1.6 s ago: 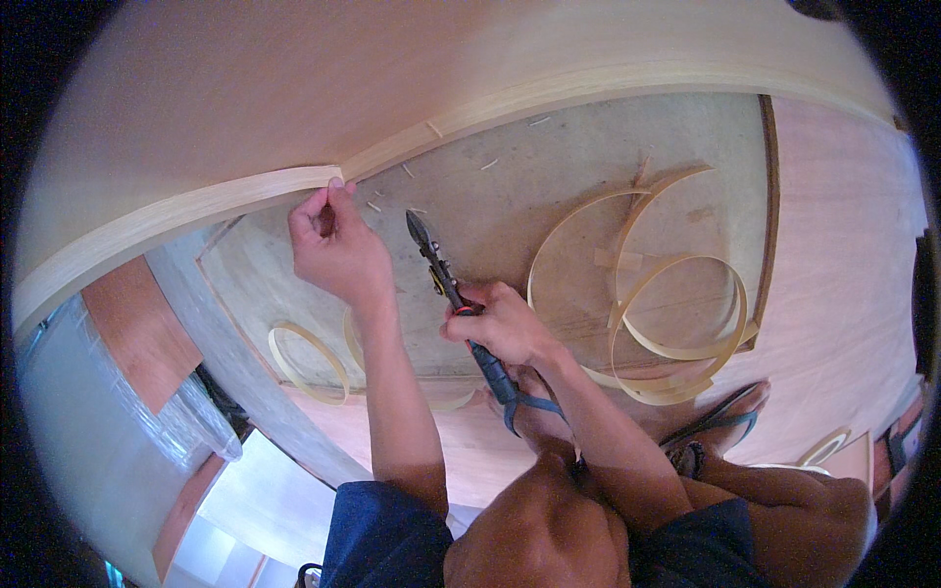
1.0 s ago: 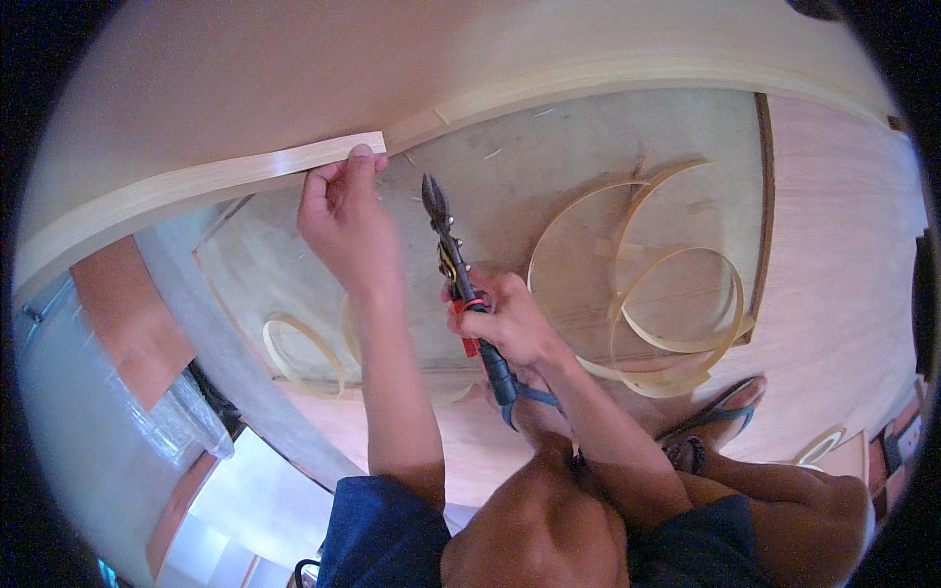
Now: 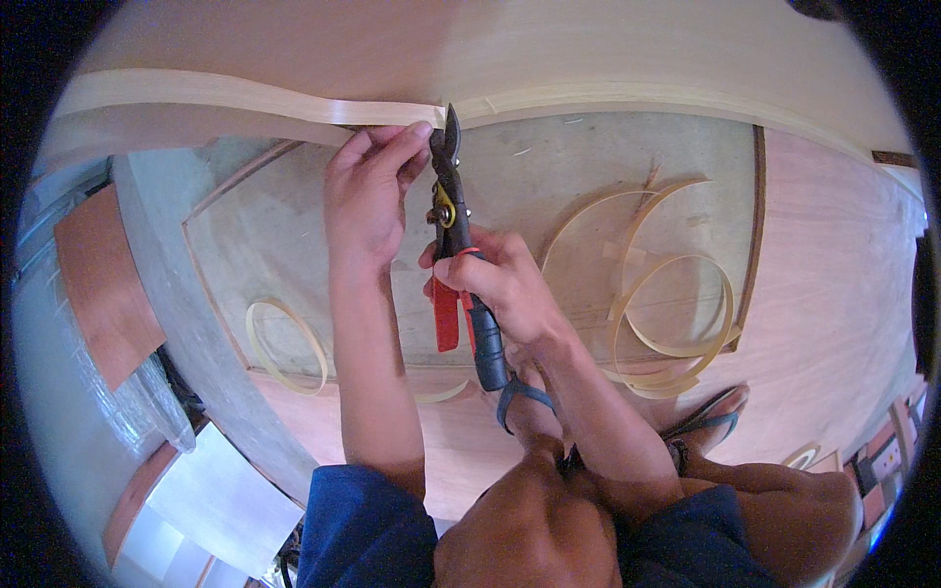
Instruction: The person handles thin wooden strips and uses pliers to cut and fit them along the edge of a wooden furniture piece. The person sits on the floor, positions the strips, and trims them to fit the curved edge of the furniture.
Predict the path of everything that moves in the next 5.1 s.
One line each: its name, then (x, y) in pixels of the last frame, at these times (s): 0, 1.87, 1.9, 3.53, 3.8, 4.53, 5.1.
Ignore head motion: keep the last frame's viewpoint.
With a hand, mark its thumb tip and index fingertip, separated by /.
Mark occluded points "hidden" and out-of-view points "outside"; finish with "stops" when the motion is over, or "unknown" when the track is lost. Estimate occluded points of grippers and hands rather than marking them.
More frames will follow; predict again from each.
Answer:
red and black tin snips: (456, 238) (468, 262) (467, 267) (438, 283) (435, 286) (436, 278) (441, 274)
long pale wooden edging strip: (235, 93) (234, 109) (233, 109) (166, 133) (172, 131) (169, 118) (174, 94)
left hand: (415, 128)/(407, 128) (393, 138)/(387, 145) (393, 139)/(386, 146) (376, 142)/(363, 160) (374, 137)/(365, 156) (375, 141)/(361, 153) (381, 134)/(373, 147)
right hand: (439, 265)/(436, 271) (449, 288)/(461, 288) (449, 293)/(460, 292) (445, 331)/(465, 274) (446, 327)/(464, 280) (448, 321)/(468, 267) (460, 308)/(466, 261)

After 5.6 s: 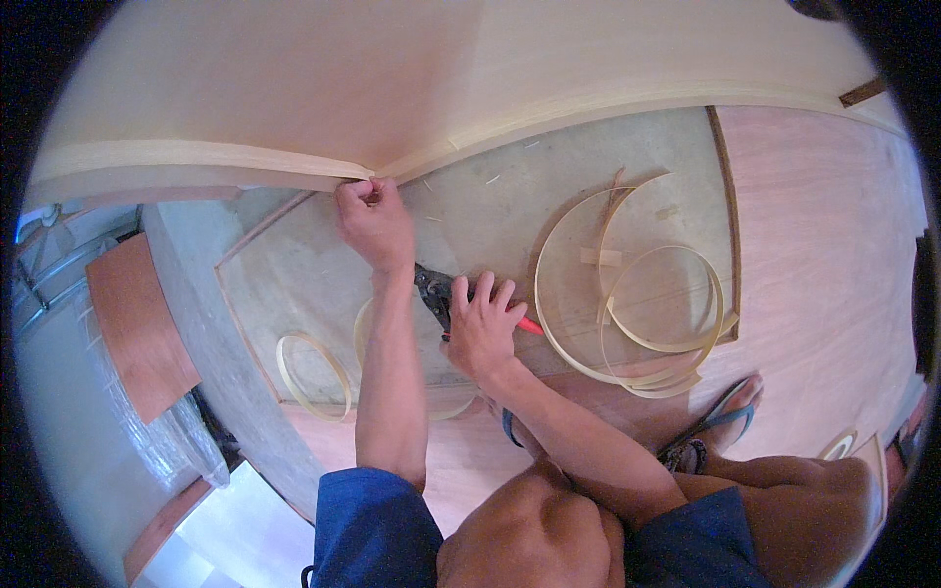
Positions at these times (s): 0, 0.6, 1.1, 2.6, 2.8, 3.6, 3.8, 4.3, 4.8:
long pale wooden edging strip: (203, 153) (201, 149) (214, 121) (217, 151) (200, 137) (236, 106) (241, 101) (192, 123) (278, 128)
left hand: (379, 176)/(371, 187) (376, 176)/(371, 187) (360, 187)/(344, 191) (369, 188)/(332, 175) (355, 162)/(317, 168) (327, 146)/(303, 163) (327, 150)/(301, 166) (157, 155)/(190, 142) (190, 151)/(198, 130)
right hand: (455, 337)/(466, 283) (450, 328)/(461, 280) (391, 205)/(380, 178) (385, 188)/(380, 181) (387, 182)/(384, 178) (391, 177)/(386, 175) (388, 179)/(382, 172) (242, 162)/(230, 124) (370, 173)/(371, 159)

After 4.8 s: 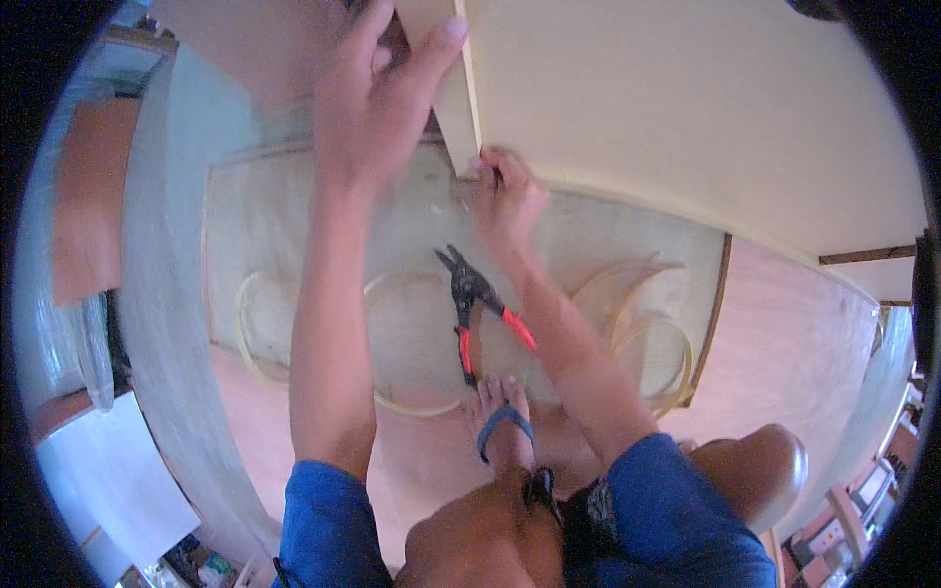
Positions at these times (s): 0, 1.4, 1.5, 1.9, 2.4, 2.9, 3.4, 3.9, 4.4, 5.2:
long pale wooden edging strip: (469, 71) (373, 37) (369, 45) (337, 44) (319, 51) (333, 58) (323, 56) (333, 48) (362, 15) outside
left hand: (458, 23)/(439, 11) (464, 163)/(435, 140) (462, 165)/(432, 142) (446, 164)/(431, 142) (450, 168)/(431, 137) (459, 173)/(432, 133) (459, 168)/(425, 140) (448, 179)/(443, 146) (470, 168)/(448, 145) outside
right hand: (478, 160)/(486, 148) (498, 229)/(498, 223) (495, 228)/(494, 224) (471, 163)/(465, 179) (462, 161)/(450, 161) (476, 179)/(481, 185) (473, 204)/(480, 197) (467, 176)/(467, 167) (522, 192)/(519, 168) (794, 373)/(796, 346)

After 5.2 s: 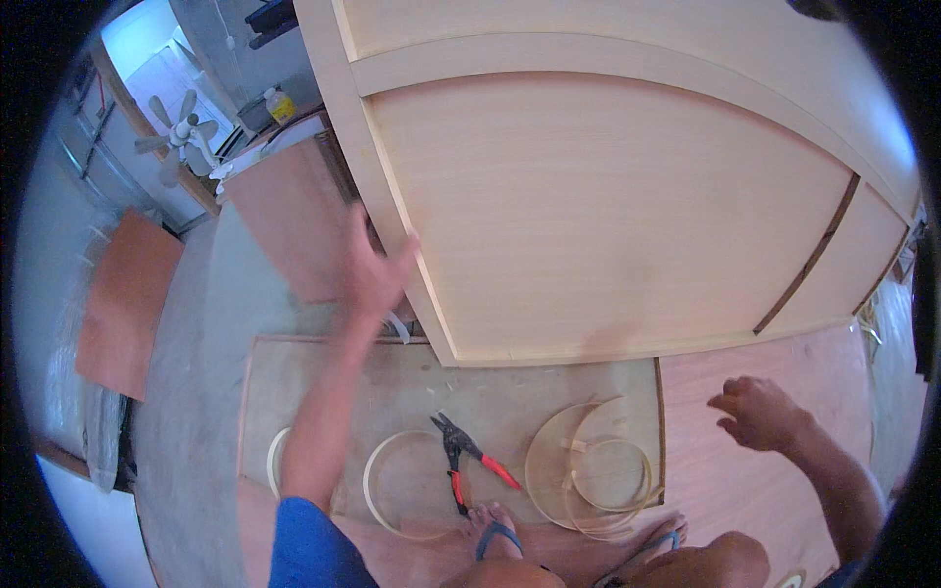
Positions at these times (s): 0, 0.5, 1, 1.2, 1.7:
long pale wooden edging strip: (410, 232) (406, 233) (375, 267) (366, 262) (364, 264)
left hand: (414, 240)/(378, 208) (351, 105)/(316, 91) (324, 148)/(296, 161) (320, 141)/(293, 169) (316, 137)/(288, 140)
right hand: (720, 425)/(715, 406) (694, 426)/(691, 419) (700, 442)/(707, 442) (694, 465)/(700, 465) (714, 423)/(715, 426)

